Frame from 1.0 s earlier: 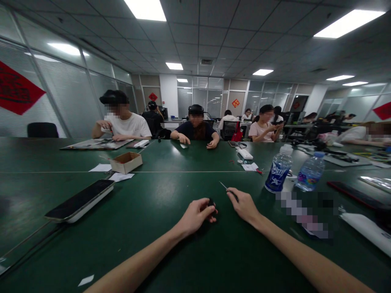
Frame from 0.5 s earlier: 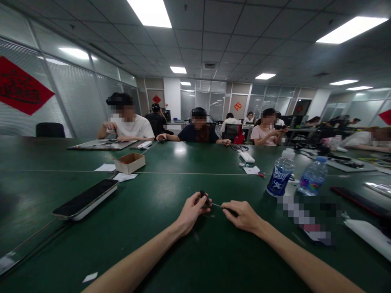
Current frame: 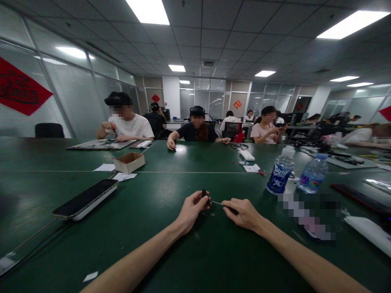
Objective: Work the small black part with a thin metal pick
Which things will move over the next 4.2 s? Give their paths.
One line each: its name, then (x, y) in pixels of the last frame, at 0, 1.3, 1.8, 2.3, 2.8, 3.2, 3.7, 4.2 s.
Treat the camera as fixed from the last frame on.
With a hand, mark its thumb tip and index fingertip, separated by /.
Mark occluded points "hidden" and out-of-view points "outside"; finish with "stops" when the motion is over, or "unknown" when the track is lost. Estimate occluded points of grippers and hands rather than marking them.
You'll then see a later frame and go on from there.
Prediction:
thin metal pick with black handle: (225, 206) (225, 209) (225, 211) (223, 211) (221, 210) (222, 213) (219, 211) (217, 210)
left hand: (208, 196)/(210, 193) (208, 197)/(209, 196) (209, 199)/(212, 199) (206, 197)/(209, 197) (204, 196)/(208, 195) (207, 199)/(210, 202) (203, 196)/(206, 198) (201, 194)/(204, 194)
right hand: (227, 210)/(222, 205) (225, 212)/(220, 206) (226, 214)/(221, 210) (223, 214)/(217, 209) (220, 213)/(215, 209) (222, 217)/(218, 215) (219, 214)/(214, 213) (216, 213)/(210, 208)

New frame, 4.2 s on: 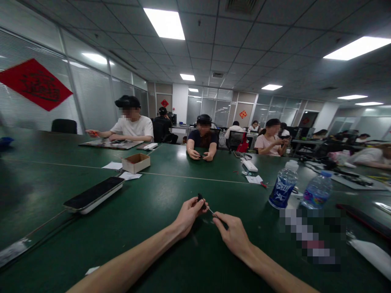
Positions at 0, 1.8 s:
thin metal pick with black handle: (218, 217) (260, 196)
right hand: (216, 220)/(211, 215) (256, 196)/(256, 194)

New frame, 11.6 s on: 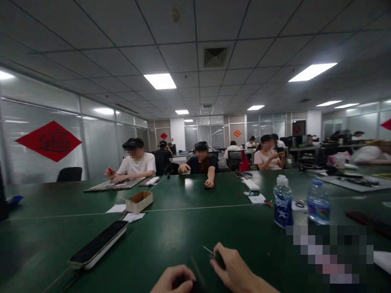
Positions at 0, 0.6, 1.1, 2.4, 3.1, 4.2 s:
small black plastic part: hidden (195, 248) (193, 248) (192, 236) stops
thin metal pick with black handle: (216, 256) (217, 242) (210, 254) (213, 252) (211, 252) (214, 251)
right hand: (216, 264)/(215, 260) (218, 250)/(217, 248) (212, 260)/(209, 259) (214, 258)/(209, 252) (213, 256)/(208, 249) (216, 255)/(211, 248)

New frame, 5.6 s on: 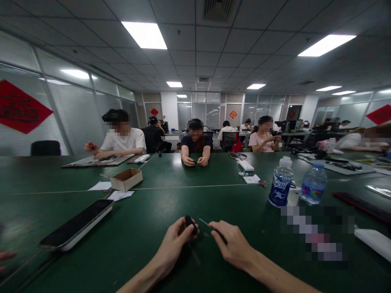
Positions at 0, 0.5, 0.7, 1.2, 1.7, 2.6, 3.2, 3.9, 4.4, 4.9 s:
thin metal pick with black handle: (214, 230) (212, 237) (210, 237) (214, 238) (213, 235) (209, 235) (208, 235) (208, 233) (210, 230) (211, 233)
left hand: (195, 225)/(198, 224) (190, 223)/(193, 217) (191, 224)/(194, 220) (193, 225)/(197, 222) (193, 224)/(196, 221) (184, 219)/(188, 212) (185, 220)/(189, 212) (190, 223)/(194, 220) (189, 222)/(192, 217) (192, 224)/(194, 216)
right hand: (215, 231)/(209, 225) (213, 240)/(207, 235) (213, 241)/(206, 234) (215, 242)/(210, 241) (215, 240)/(209, 235) (211, 238)/(205, 231) (210, 240)/(203, 230) (211, 238)/(205, 229) (211, 235)/(207, 228) (211, 238)/(207, 231)

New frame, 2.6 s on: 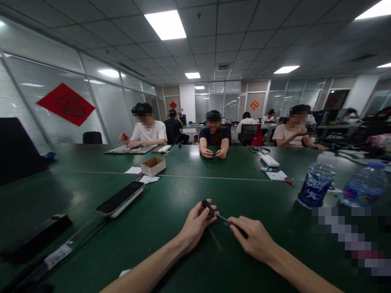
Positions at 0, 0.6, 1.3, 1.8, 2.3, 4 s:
small black plastic part: (208, 208) (209, 207) (211, 209) (211, 209) (213, 209) (217, 214)
left hand: (208, 206)/(211, 200) (209, 207)/(212, 200) (214, 210)/(217, 208) (212, 209)/(215, 205) (215, 211)/(217, 205) (219, 215)/(222, 211)
right hand: (234, 227)/(228, 220) (233, 229)/(226, 218) (234, 227)/(228, 218) (235, 225)/(230, 217) (234, 227)/(230, 220) (307, 217)/(320, 213)

